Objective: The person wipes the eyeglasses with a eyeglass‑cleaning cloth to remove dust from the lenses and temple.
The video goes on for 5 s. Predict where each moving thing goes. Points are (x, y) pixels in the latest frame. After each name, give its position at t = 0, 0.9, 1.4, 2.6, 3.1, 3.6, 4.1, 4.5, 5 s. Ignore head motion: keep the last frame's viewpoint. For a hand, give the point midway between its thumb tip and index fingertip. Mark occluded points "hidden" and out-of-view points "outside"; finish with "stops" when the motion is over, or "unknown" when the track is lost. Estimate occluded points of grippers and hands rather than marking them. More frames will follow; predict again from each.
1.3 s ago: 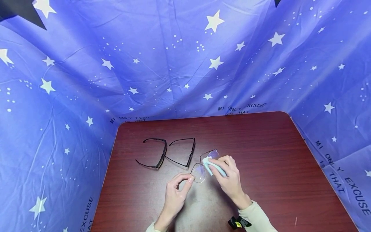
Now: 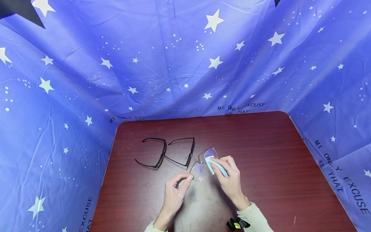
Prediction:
thin wire-frame eyeglasses: (203, 163) (207, 173) (209, 173) (210, 175) stops
light blue cleaning cloth: (214, 166) (207, 171) (208, 182) (206, 185) (207, 185) (206, 185) (206, 186) (209, 185) (215, 178)
left hand: (197, 178) (204, 186) (205, 190) stops
right hand: (218, 163) (210, 168) (209, 184) (207, 186) (211, 185) (208, 185) (207, 186) (214, 185) (219, 175)

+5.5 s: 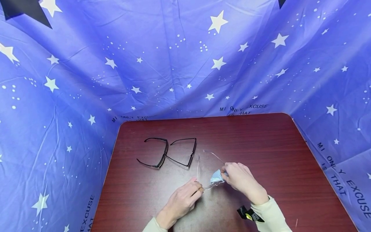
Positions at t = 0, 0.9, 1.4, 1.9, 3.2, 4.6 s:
thin wire-frame eyeglasses: (211, 179) (211, 180) (210, 180) (211, 182) (211, 182) (206, 171)
light blue cleaning cloth: (217, 177) (222, 180) (220, 180) (217, 184) (221, 185) (235, 152)
left hand: (206, 192) (203, 190) (202, 190) (204, 191) (203, 191) (197, 182)
right hand: (229, 177) (234, 180) (231, 181) (225, 183) (231, 184) (245, 152)

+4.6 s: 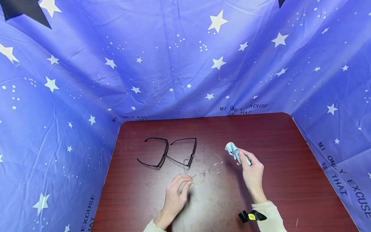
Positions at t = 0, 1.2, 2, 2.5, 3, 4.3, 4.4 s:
thin wire-frame eyeglasses: (206, 171) (205, 165) (203, 165) (202, 165) (202, 164) (195, 159) (195, 158)
light blue cleaning cloth: (235, 152) (201, 170) (201, 168) (195, 173) (208, 165) (201, 179) (204, 177)
right hand: (245, 152) (209, 172) (210, 170) (205, 175) (217, 167) (203, 176) (205, 174)

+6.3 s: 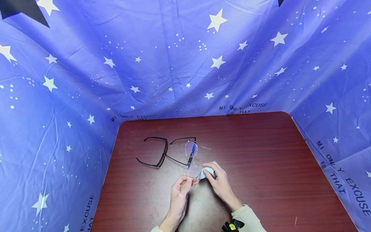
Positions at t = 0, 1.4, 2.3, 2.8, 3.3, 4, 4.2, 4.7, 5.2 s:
thin wire-frame eyeglasses: (192, 159) (196, 162) (205, 169) (206, 171) (207, 172) stops
light blue cleaning cloth: (206, 173) (204, 156) (210, 151) (215, 150) (215, 151) (219, 152) (218, 154) (232, 151) (210, 152)
left hand: (198, 180) (197, 183) (202, 188) (200, 188) stops
right hand: (208, 169) (214, 155) (222, 152) (227, 151) (227, 152) (231, 153) (231, 155) (245, 154) (223, 159)

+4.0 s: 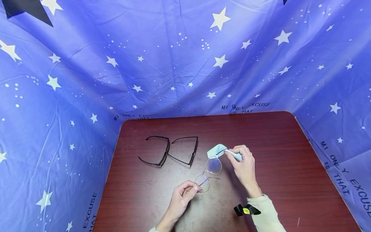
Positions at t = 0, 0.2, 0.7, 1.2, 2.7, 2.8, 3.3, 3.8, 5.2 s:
thin wire-frame eyeglasses: (208, 173) (206, 173) (206, 173) (208, 173) (208, 174) (208, 174) (209, 174) (210, 173) (222, 154)
light blue cleaning cloth: (221, 152) (220, 154) (234, 151) (212, 152) (211, 152) (211, 152) (210, 155) (212, 155) (247, 168)
left hand: (203, 190) (201, 188) (200, 191) (202, 190) (204, 190) (203, 190) (204, 190) (204, 189) (215, 164)
right hand: (233, 153) (233, 155) (247, 154) (226, 158) (224, 157) (224, 157) (223, 158) (225, 158) (260, 173)

